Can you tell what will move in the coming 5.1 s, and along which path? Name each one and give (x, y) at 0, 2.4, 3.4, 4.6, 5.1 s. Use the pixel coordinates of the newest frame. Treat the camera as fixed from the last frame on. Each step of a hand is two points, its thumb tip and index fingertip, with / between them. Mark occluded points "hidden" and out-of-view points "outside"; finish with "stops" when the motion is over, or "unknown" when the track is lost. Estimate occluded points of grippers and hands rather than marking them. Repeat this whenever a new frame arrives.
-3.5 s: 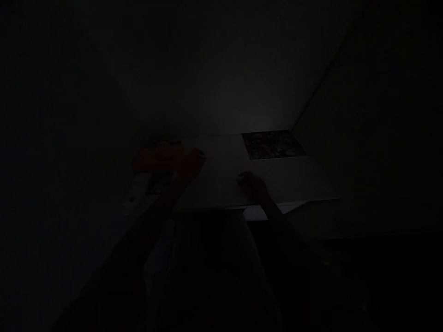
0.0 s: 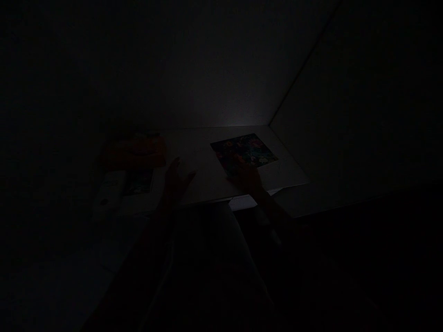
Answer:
small clear plastic bag: (187, 164) (185, 163) (190, 164) (194, 160) (194, 155)
left hand: (196, 171)/(178, 158) (187, 167)/(179, 160) (186, 164)/(180, 159) unknown
right hand: (229, 178)/(229, 169) (230, 161)/(229, 160) (205, 154)/(199, 154) (203, 140)/(195, 144) (216, 149)/(207, 145)

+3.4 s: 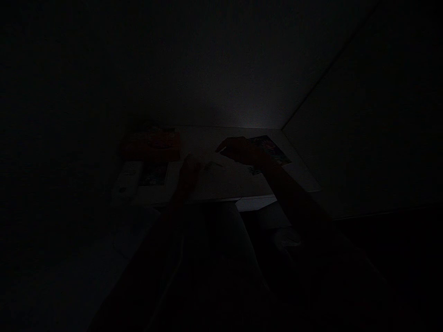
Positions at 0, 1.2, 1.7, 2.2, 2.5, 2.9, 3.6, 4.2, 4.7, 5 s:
small clear plastic bag: (204, 160) (210, 156) (211, 151) (230, 150) (233, 154) (234, 154) (228, 152) (229, 154) (223, 138) (231, 158)
right hand: (221, 151)/(215, 151) (221, 137)/(213, 141) (232, 148)/(223, 142) (247, 180)/(247, 170) (248, 174)/(249, 166) (249, 160)/(253, 160) (265, 145)/(263, 146) (243, 157)/(241, 158) (231, 150)/(222, 143) (248, 160)/(244, 157)

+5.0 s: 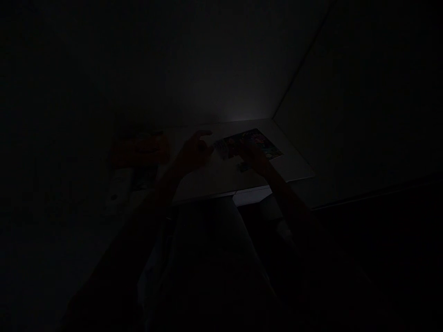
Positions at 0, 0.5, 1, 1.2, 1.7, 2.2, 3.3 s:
small clear plastic bag: (215, 155) (222, 154) (222, 162) (222, 163) (203, 161) stops
left hand: (211, 148)/(213, 135) (220, 148)/(224, 139) (231, 182)/(228, 155) (223, 185)/(226, 153) (209, 172)/(201, 154) (207, 170)/(194, 154) (206, 171)/(188, 153)
right hand: (236, 155)/(233, 152) (240, 172)/(240, 163) (241, 170)/(240, 162) (241, 170)/(239, 163) (247, 165)/(246, 161) (251, 159)/(252, 157) unknown

